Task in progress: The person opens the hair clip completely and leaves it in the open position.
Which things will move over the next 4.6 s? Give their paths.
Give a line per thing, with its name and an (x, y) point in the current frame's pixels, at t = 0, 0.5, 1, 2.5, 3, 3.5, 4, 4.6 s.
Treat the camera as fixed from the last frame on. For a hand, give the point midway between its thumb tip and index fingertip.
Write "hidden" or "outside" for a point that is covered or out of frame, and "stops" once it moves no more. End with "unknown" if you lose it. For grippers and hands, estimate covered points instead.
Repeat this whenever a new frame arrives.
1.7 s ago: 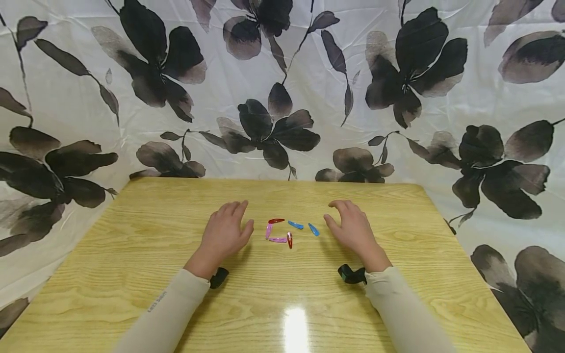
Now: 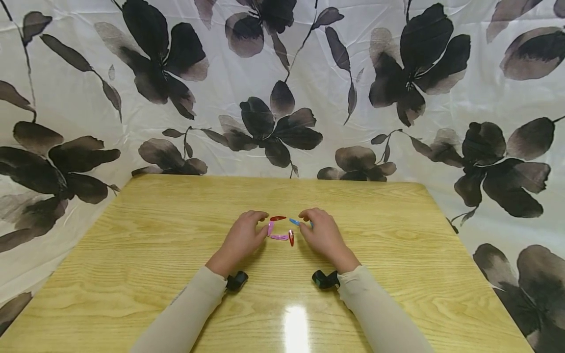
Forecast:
pink snap hair clip: (279, 237) (279, 237) (279, 237) (281, 237) (281, 230) stops
left hand: (262, 221) (265, 225) (265, 231) (265, 237) (268, 230) (270, 225) stops
right hand: (291, 220) (285, 223) (280, 229) (278, 237) (277, 230) (278, 226) stops

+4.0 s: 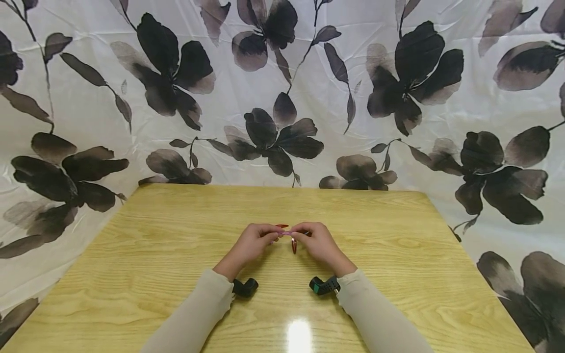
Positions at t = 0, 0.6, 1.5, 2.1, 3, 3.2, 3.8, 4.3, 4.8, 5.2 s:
pink snap hair clip: (286, 233) (286, 234) (285, 235) (286, 235) (281, 235) (279, 236) (271, 235) (262, 237) (253, 243) (250, 248)
left hand: (274, 231) (274, 232) (275, 233) (274, 232) (269, 233) (266, 233) (259, 232) (249, 235) (240, 240) (236, 245)
right hand: (282, 232) (282, 232) (284, 232) (283, 233) (279, 235) (277, 236) (268, 234) (259, 234) (251, 241) (247, 246)

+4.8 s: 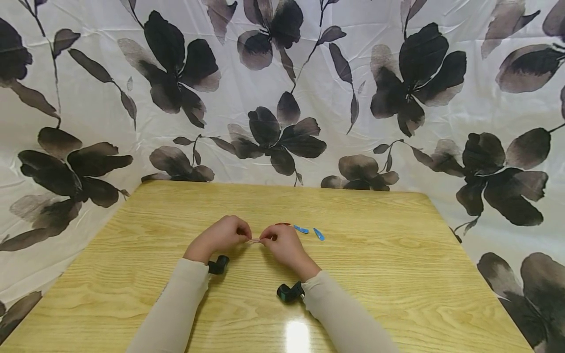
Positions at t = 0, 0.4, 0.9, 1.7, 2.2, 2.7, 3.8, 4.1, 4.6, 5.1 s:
left hand: (242, 238) (238, 243) (238, 245) (237, 243) (243, 237) (248, 235) (268, 236) (274, 238) (281, 239) (284, 245)
right hand: (253, 239) (249, 243) (249, 246) (249, 245) (255, 241) (261, 235) (278, 228) (279, 230) (282, 231) (286, 232)

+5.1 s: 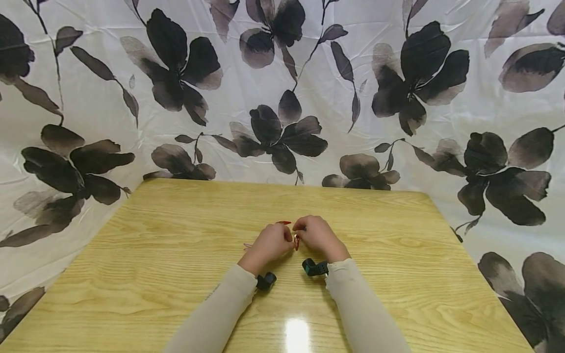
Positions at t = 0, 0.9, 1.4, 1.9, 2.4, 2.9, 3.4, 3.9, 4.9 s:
red snap hair clip: (297, 242) (296, 242) (297, 241) (298, 241) (293, 240) (289, 235) (288, 230) (288, 226) (283, 220)
left hand: (285, 244) (285, 249) (287, 250) (284, 249) (280, 246) (276, 237) (275, 232) (276, 227) (271, 220)
right hand: (286, 230) (287, 234) (290, 235) (294, 237) (290, 238) (286, 236) (286, 229) (285, 225) (282, 218)

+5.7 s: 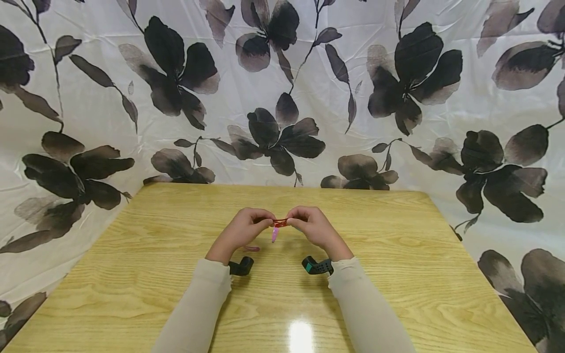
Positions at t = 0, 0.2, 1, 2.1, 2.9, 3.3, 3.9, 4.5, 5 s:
red snap hair clip: (280, 221) (280, 220) (278, 223) (270, 233) (267, 239) (266, 242) (263, 245) (257, 252) (252, 255)
left hand: (268, 220) (268, 220) (263, 222) (258, 231) (254, 237) (252, 241) (249, 243) (242, 249) (238, 253)
right hand: (279, 220) (279, 220) (275, 223) (268, 231) (265, 238) (264, 241) (261, 244) (255, 248) (251, 251)

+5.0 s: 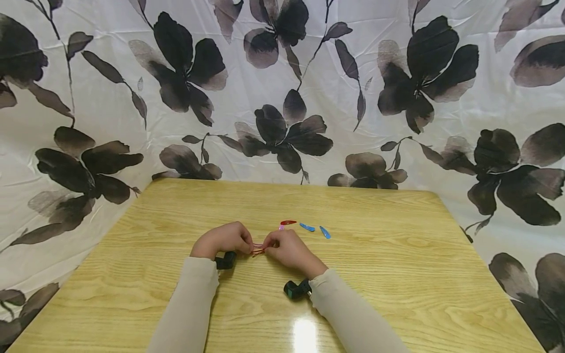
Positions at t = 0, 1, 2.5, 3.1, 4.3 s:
left hand: (244, 249) (241, 251) (262, 233) (269, 232) (267, 234)
right hand: (257, 248) (255, 250) (271, 231) stops

